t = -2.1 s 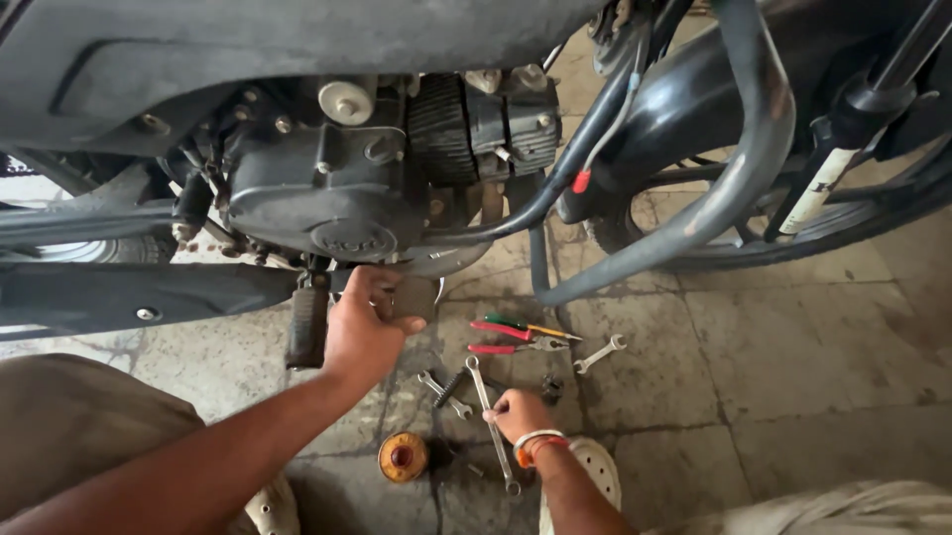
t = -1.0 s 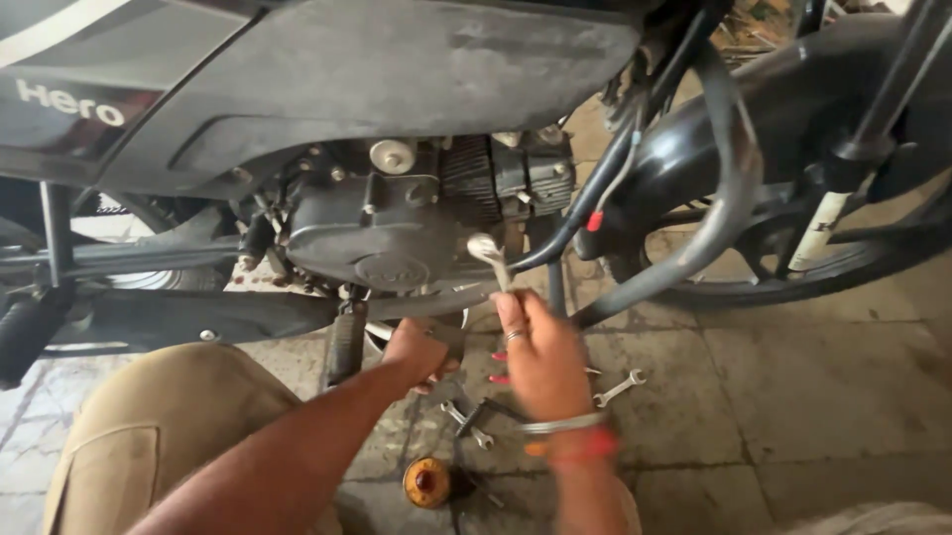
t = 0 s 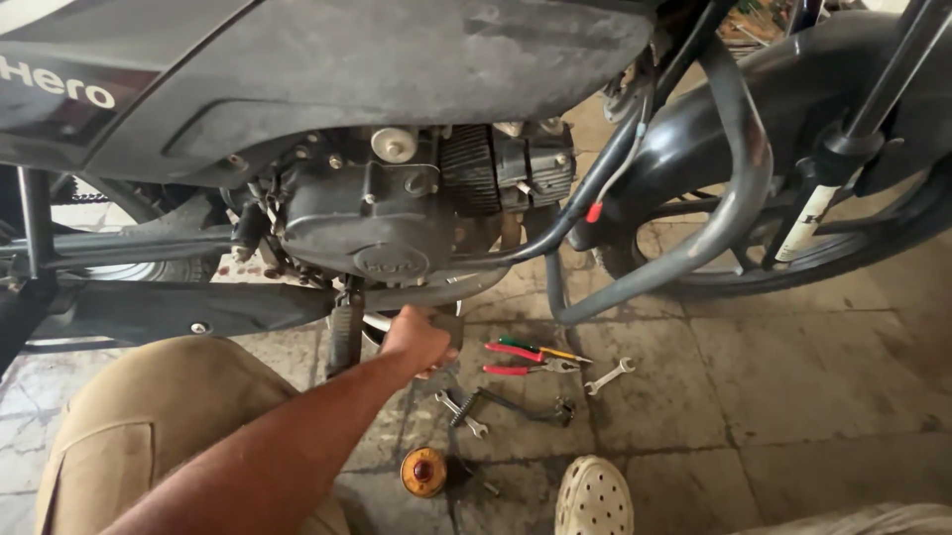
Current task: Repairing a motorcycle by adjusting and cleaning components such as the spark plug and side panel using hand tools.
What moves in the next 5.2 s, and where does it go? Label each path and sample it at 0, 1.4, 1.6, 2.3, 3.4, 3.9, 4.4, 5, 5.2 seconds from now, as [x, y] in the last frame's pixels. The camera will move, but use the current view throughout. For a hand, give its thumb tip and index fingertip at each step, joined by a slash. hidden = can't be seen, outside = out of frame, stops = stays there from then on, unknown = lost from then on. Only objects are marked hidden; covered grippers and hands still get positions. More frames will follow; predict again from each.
long silver ring spanner: hidden hidden hidden [513, 290] [476, 249] [458, 246] [449, 251] [456, 250] [462, 262]
left hand: [446, 345]/[450, 329] [444, 346]/[449, 335] [449, 346]/[450, 331] [459, 355]/[455, 324] [453, 361]/[448, 329] [451, 368]/[440, 334] stops

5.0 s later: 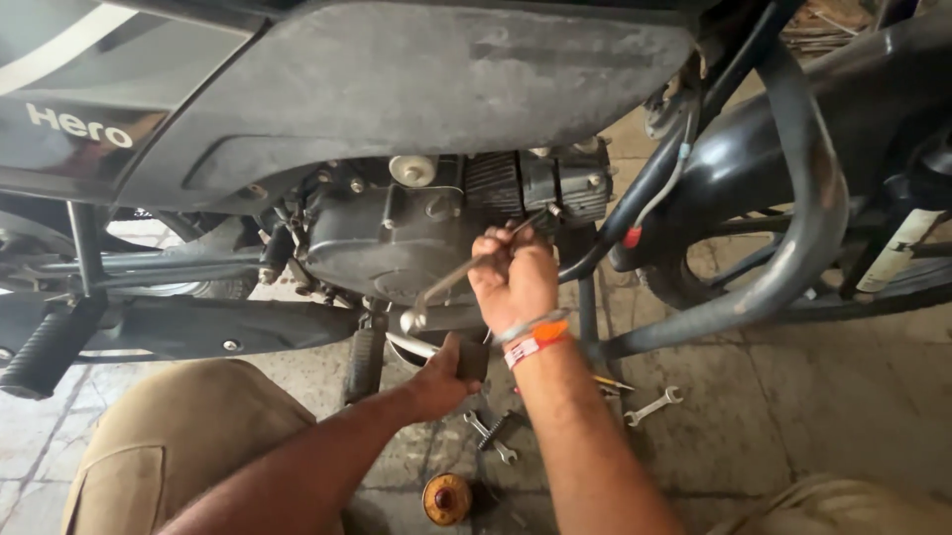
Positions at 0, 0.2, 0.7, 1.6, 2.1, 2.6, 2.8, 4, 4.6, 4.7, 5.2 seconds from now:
long silver ring spanner: [482, 263] [489, 275] [474, 253] [483, 269] [464, 254] [468, 246] [537, 288] [528, 284] [520, 282] [482, 264] [496, 277]
left hand: [477, 386]/[470, 351] [478, 386]/[471, 351] [485, 393]/[472, 348] [467, 384]/[459, 344] [470, 386]/[452, 341] [472, 386]/[457, 341] [461, 391]/[448, 343] stops
right hand: [517, 228]/[515, 231] [524, 254]/[518, 253] [509, 231]/[513, 231] [531, 241]/[522, 242] [512, 235]/[515, 235] [527, 216]/[520, 229] [533, 243]/[524, 245] [539, 236]/[527, 245] [536, 233]/[522, 240] [526, 221]/[518, 229] [524, 230]/[520, 240]

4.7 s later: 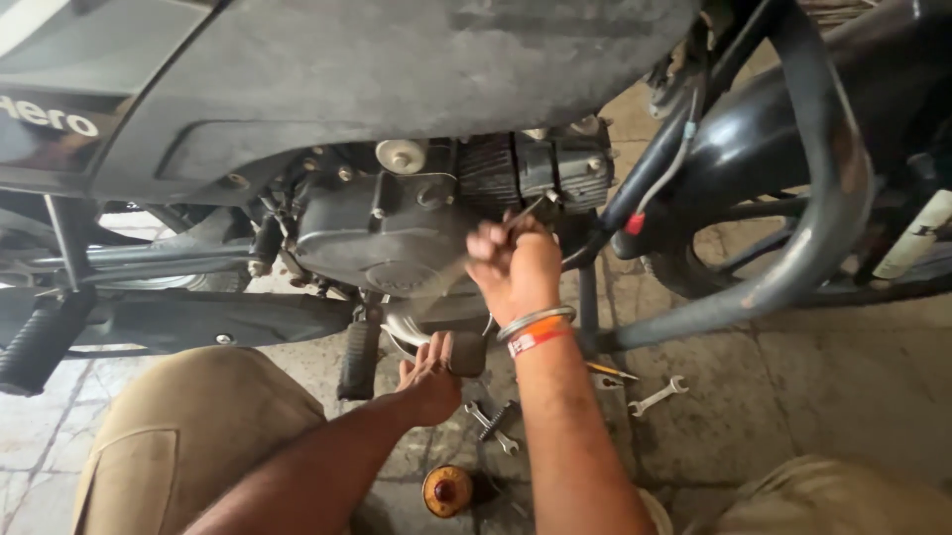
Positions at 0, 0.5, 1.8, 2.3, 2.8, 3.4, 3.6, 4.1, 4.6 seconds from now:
long silver ring spanner: [479, 256] [494, 269] [460, 235] [462, 244] [467, 255] [477, 263] [471, 260] [493, 274] [479, 274]
left hand: [455, 381]/[449, 331] [454, 383]/[451, 333] [456, 384]/[451, 337] [456, 380]/[451, 334] [454, 385]/[451, 334] [454, 387]/[450, 341] [454, 386]/[444, 333] [449, 386]/[450, 352] [450, 395]/[458, 363]
right hand: [524, 211]/[515, 219] [522, 220]/[519, 231] [520, 215]/[511, 221] [520, 230]/[516, 230] [516, 215]/[513, 219] [517, 218]/[512, 224] [519, 224]/[509, 227] [524, 232]/[519, 229] [524, 219]/[510, 228]

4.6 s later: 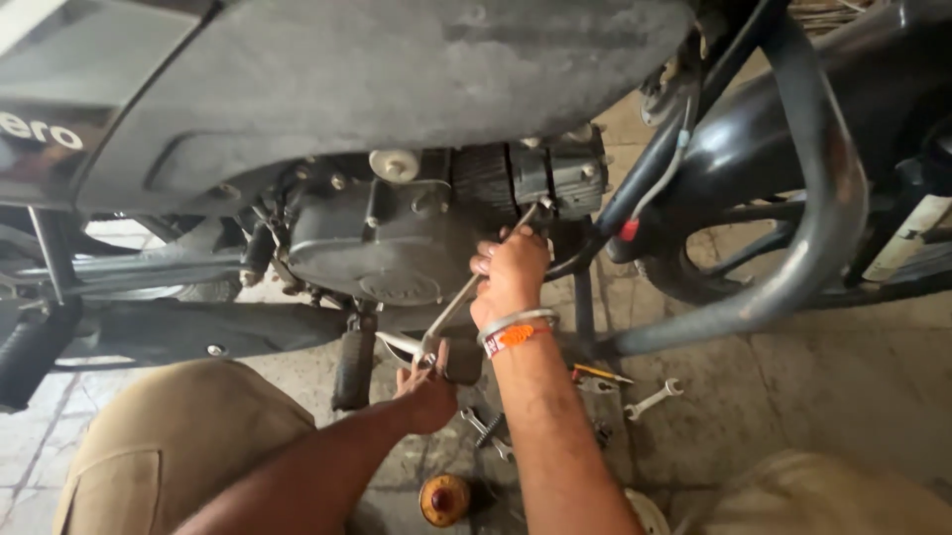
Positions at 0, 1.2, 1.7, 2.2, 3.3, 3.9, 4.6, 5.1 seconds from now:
long silver ring spanner: [478, 279] [510, 283] [488, 288] [481, 280] [477, 276] [490, 283] [489, 283] [482, 269]
left hand: [449, 401]/[456, 368] [452, 390]/[441, 339] [452, 395]/[446, 344] [464, 395]/[469, 369] [456, 323]/[433, 328] [447, 403]/[453, 344] [460, 418]/[465, 363] [462, 378]/[458, 343]
right hand: [522, 225]/[508, 234] [531, 239]/[512, 263] [521, 245]/[504, 264] [512, 256]/[471, 280] [490, 281]/[441, 303] [505, 281]/[466, 319] [503, 285]/[462, 320] [494, 278]/[447, 303]

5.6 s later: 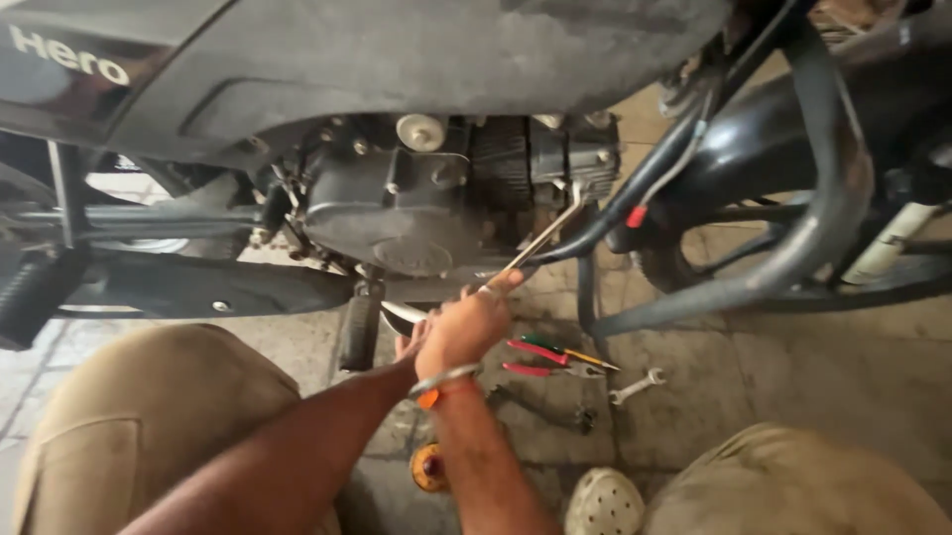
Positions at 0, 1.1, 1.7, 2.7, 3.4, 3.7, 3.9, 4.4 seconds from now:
long silver ring spanner: [513, 263] [524, 486] [507, 469] stops
green-handled screwdriver with yellow shaft: [568, 352] [568, 352] [568, 352] [563, 348] outside outside outside [136, 437]
left hand: [456, 352]/[442, 318] [470, 407]/[445, 349] [466, 348]/[441, 305] [434, 345]/[414, 322] [371, 325]/[378, 337] [304, 306]/[339, 326] [280, 291]/[304, 316] [274, 269]/[323, 296]
right hand: [518, 275]/[467, 293] [527, 413]/[526, 416] [553, 429]/[561, 436] [578, 352]/[579, 344] [391, 455]/[383, 428] [282, 504]/[243, 488] outside/[204, 452] [278, 330]/[265, 363]

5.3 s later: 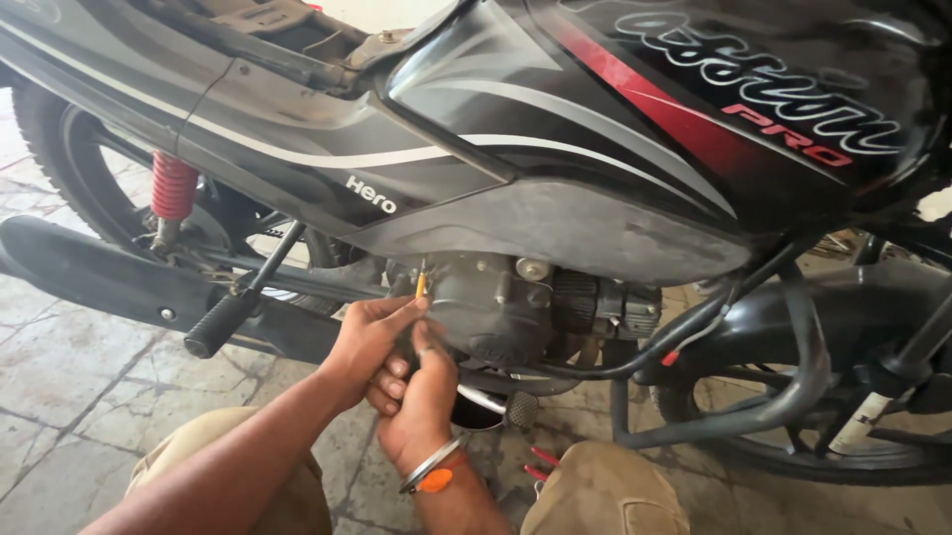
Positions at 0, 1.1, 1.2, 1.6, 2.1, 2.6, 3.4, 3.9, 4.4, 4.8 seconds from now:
green-handled screwdriver with yellow shaft: [415, 315] [373, 320] [380, 312] [379, 305] [390, 300] [364, 289] [382, 303] [397, 307] [358, 339] [361, 342]
left hand: [418, 299]/[434, 326] [418, 335]/[403, 345] [413, 343]/[409, 342] [408, 309]/[389, 317] [451, 318]/[406, 276] [438, 304]/[409, 303] [398, 298]/[423, 316] [395, 355]/[374, 381] [366, 343]/[395, 380] [369, 359]/[407, 419]
right hand: [426, 326]/[411, 338] [426, 299]/[377, 300] [416, 300]/[379, 313] [403, 306]/[378, 326] [413, 300]/[391, 320] [437, 293]/[417, 315] [430, 295]/[419, 311] [417, 283]/[406, 291] [407, 310]/[390, 318] [388, 317]/[372, 325]

